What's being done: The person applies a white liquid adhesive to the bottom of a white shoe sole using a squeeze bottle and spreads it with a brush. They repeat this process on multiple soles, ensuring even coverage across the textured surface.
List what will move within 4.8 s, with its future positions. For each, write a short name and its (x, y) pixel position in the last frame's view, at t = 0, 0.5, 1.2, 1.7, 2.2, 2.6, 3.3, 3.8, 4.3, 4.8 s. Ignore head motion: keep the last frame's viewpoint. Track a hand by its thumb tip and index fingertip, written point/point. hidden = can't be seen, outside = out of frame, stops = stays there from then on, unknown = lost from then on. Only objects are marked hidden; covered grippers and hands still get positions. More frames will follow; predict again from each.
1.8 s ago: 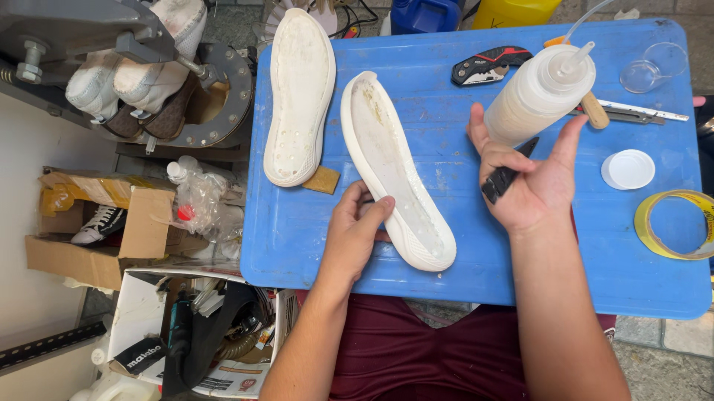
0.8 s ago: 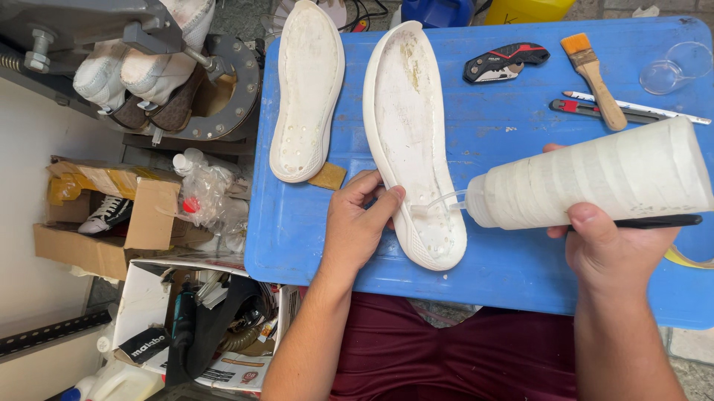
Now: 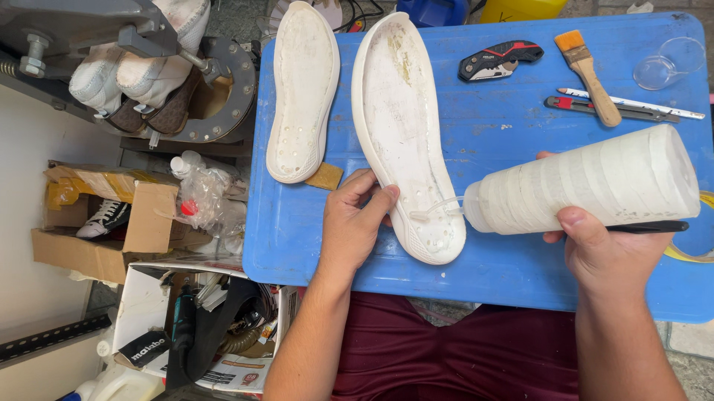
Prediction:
white shoe sole: (407, 140) (400, 134) (402, 129) (400, 131) (401, 137) (403, 139) (392, 137) (388, 146) (393, 159) (395, 156)
translucent glue squeeze bottle: (582, 184) (590, 202) (596, 206) (596, 205) (579, 203) (570, 195) (589, 202) (528, 163) (541, 101) (552, 106)
black-handled brush: (625, 228) (631, 246) (640, 248) (634, 244) (618, 242) (608, 236) (589, 246) (529, 211) (514, 180) (567, 223)
left hand: (394, 188)/(400, 178) (391, 190)/(397, 178) (394, 189)/(402, 175) (391, 187)/(402, 169) (394, 190)/(405, 175) (398, 196)/(408, 178) (388, 192)/(399, 177) (380, 194)/(390, 179) (388, 196)/(389, 183) (397, 198)/(392, 184)
right hand: (567, 204)/(607, 154) (571, 220)/(614, 169) (586, 221)/(609, 178) (596, 218)/(609, 185) (581, 213)/(588, 183) (572, 208)/(580, 177) (613, 206)/(585, 191) (596, 144)/(538, 143) (570, 110)/(493, 116) (638, 198)/(557, 200)

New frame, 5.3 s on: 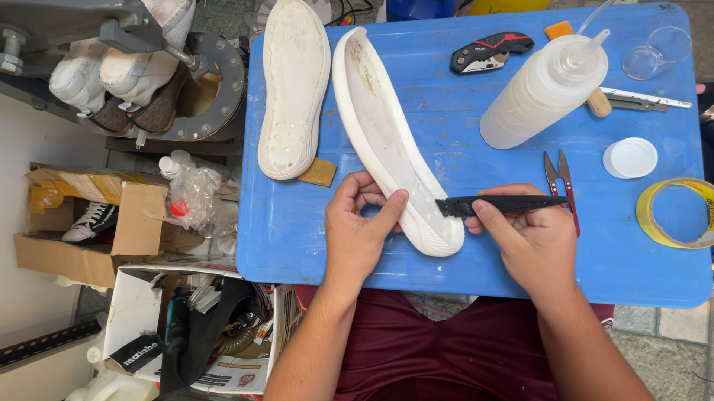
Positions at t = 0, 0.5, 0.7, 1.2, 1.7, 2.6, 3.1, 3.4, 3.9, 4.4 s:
white shoe sole: (393, 145) (393, 145) (380, 142) (374, 143) (354, 168) (354, 241) (400, 272) (414, 279) (440, 287) (435, 286)
black-handled brush: (504, 204) (503, 204) (530, 207) (525, 206) (524, 206) (546, 203) (534, 194) (540, 190) (531, 194) (538, 191)
left hand: (404, 194)/(391, 175) (404, 196)/(390, 178) (401, 199)/(385, 181) (400, 203)/(382, 188) (402, 217)/(363, 189) (428, 260)/(415, 222) (442, 267)/(438, 221) (414, 257)/(418, 217) (426, 249)/(440, 229) (420, 244)/(433, 224)
right hand: (482, 206)/(483, 195) (487, 205)/(489, 195) (499, 205)/(505, 192) (495, 202)/(502, 191) (500, 200)/(509, 191) (525, 195)/(531, 191) (533, 187)/(532, 188) (536, 182)/(535, 183) (511, 192)/(515, 185) (514, 189)/(522, 179)

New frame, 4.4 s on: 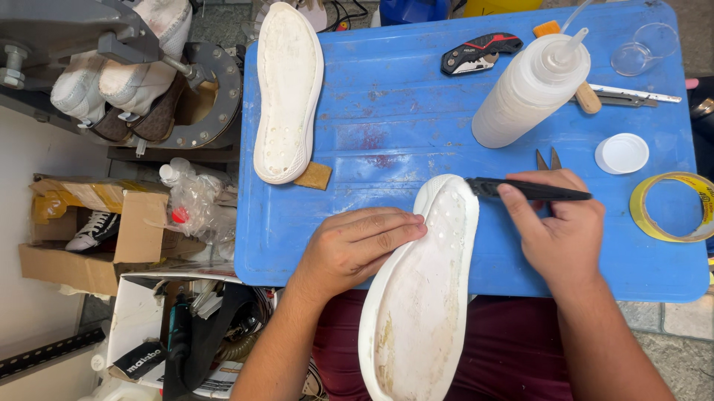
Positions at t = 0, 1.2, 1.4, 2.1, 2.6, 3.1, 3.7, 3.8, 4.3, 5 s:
white shoe sole: (425, 287) (444, 269) (449, 271) (450, 271) (452, 272) (453, 271) (453, 270) (454, 270) (446, 271) (410, 232)
translucent glue squeeze bottle: (529, 92) (529, 92) (529, 92) (529, 92) (529, 92) (529, 92) (529, 92) (529, 92) (529, 92) (510, 99)
black-handled brush: (528, 190) (549, 186) (521, 180) (495, 177) (514, 176) (495, 187) (530, 191) (503, 197) (600, 194) (510, 160)
left hand: (410, 246)/(422, 225) (412, 257)/(429, 244) (421, 259)/(437, 249) (421, 262)/(438, 248) (423, 263)/(441, 249) (423, 261)/(442, 249) (423, 260)/(441, 249) (424, 260)/(442, 249) (421, 269)/(434, 252) (390, 234)/(396, 214)
right hand: (504, 189)/(511, 179) (522, 183)/(528, 180) (497, 177)/(502, 172) (481, 174)/(488, 165) (484, 170)/(492, 161) (484, 182)/(490, 172) (501, 186)/(509, 177) (490, 192)/(497, 183) (633, 172)/(595, 178) (565, 88)/(518, 88)

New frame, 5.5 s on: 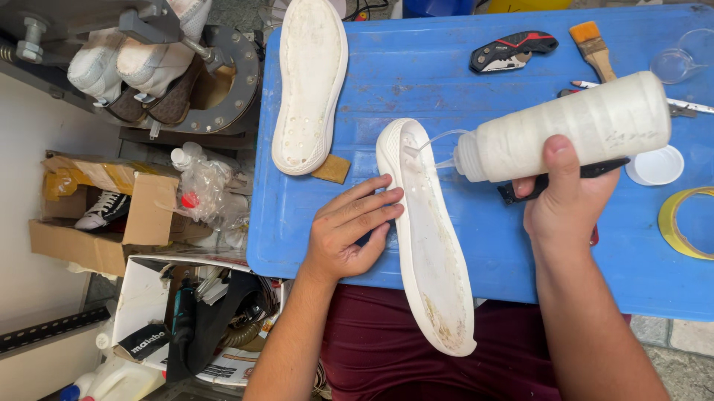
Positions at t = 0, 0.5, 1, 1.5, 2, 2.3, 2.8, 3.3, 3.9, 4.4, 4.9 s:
white shoe sole: (427, 235) (426, 234) (425, 234) (426, 234) (426, 237) (426, 240) (425, 241) (425, 239) (422, 240) (413, 238) (420, 239)
translucent glue squeeze bottle: (563, 131) (548, 131) (549, 141) (562, 172) (569, 208) (577, 236) (592, 274) (601, 307) (575, 306) (537, 266) (547, 159)
black-handled brush: (552, 180) (560, 175) (564, 184) (578, 215) (589, 250) (598, 274) (621, 310) (633, 344) (605, 339) (539, 310) (522, 219)
left hand: (387, 220)/(398, 207) (389, 219)/(397, 206) (388, 217)/(398, 206) (388, 217)/(398, 205) (387, 218)/(397, 207) (386, 220)/(398, 209) (388, 220)/(398, 209) (389, 221)/(397, 209) (390, 224)/(392, 215) (385, 215)/(382, 200) (392, 203)/(367, 161)
right hand: (560, 136)/(565, 114) (536, 138)/(548, 126) (536, 149)/(545, 140) (550, 181)/(555, 172) (556, 214)/(566, 198) (560, 239)/(570, 224) (574, 277)/(583, 259) (584, 309)/(598, 277) (574, 309)/(564, 278) (595, 251)/(535, 241) (576, 151)/(518, 152)

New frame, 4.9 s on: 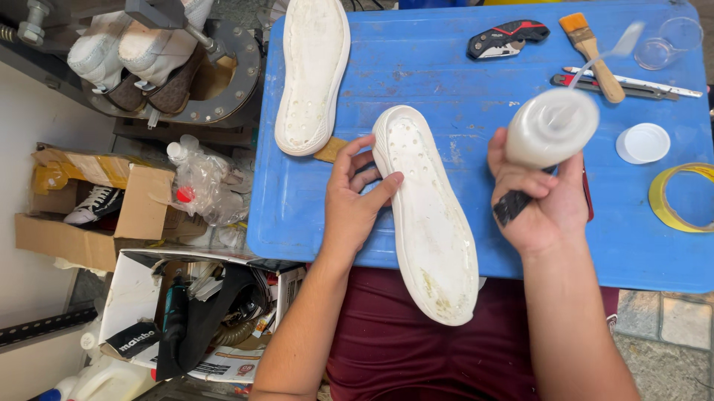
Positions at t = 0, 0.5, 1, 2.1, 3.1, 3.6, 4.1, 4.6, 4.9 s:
white shoe sole: (426, 214) (431, 210) (436, 227) (435, 227) (446, 227) (449, 225) stops
translucent glue squeeze bottle: (549, 131) (570, 95) stops
black-handled brush: (524, 194) (527, 202) (506, 156) (489, 174) (502, 190) (529, 195) (529, 203) (538, 213) (546, 222)
left hand: (400, 178)/(375, 139) (410, 175)/(387, 122) (420, 187)/(395, 131) (419, 188)/(392, 133) (427, 185)/(398, 132) stops
right hand: (575, 126)/(521, 128) (582, 160)/(522, 166) (493, 154)/(494, 140) (478, 171)/(477, 160) (491, 187)/(489, 177) (506, 194)/(504, 184) (511, 203)/(508, 193) (518, 214)/(514, 204) (521, 220)/(520, 210)

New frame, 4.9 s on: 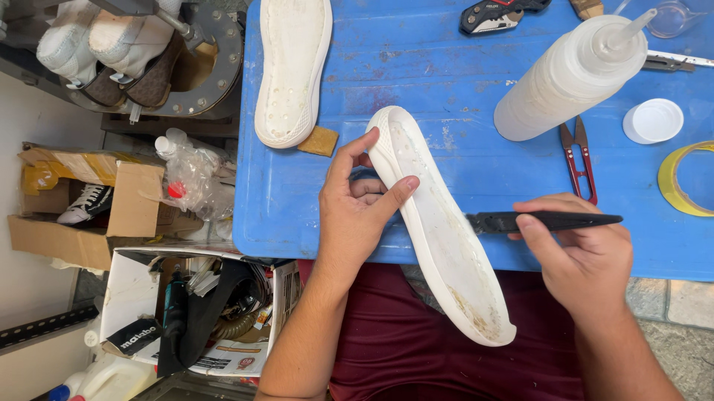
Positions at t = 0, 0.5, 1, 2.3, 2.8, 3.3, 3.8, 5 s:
white shoe sole: (441, 226) (446, 224) (439, 202) (429, 179) (427, 181) (425, 211) (420, 226) (440, 255)
black-handled brush: (542, 222) (544, 229) (545, 224) (575, 227) (575, 237) (584, 247) (581, 245) (589, 232)
left hand: (412, 182)/(377, 132) (413, 181)/(377, 132) (412, 177)/(361, 128) (411, 189)/(343, 153) (414, 201)/(342, 173) (426, 247)/(288, 234) (426, 265)/(332, 182) (477, 318)/(384, 217)
right hand: (516, 219)/(515, 208) (523, 228)/(523, 215) (528, 223)/(529, 210) (553, 221)/(553, 209) (553, 231)/(557, 220) (558, 234)/(565, 227) (558, 235)/(562, 227) (572, 222)/(576, 216)

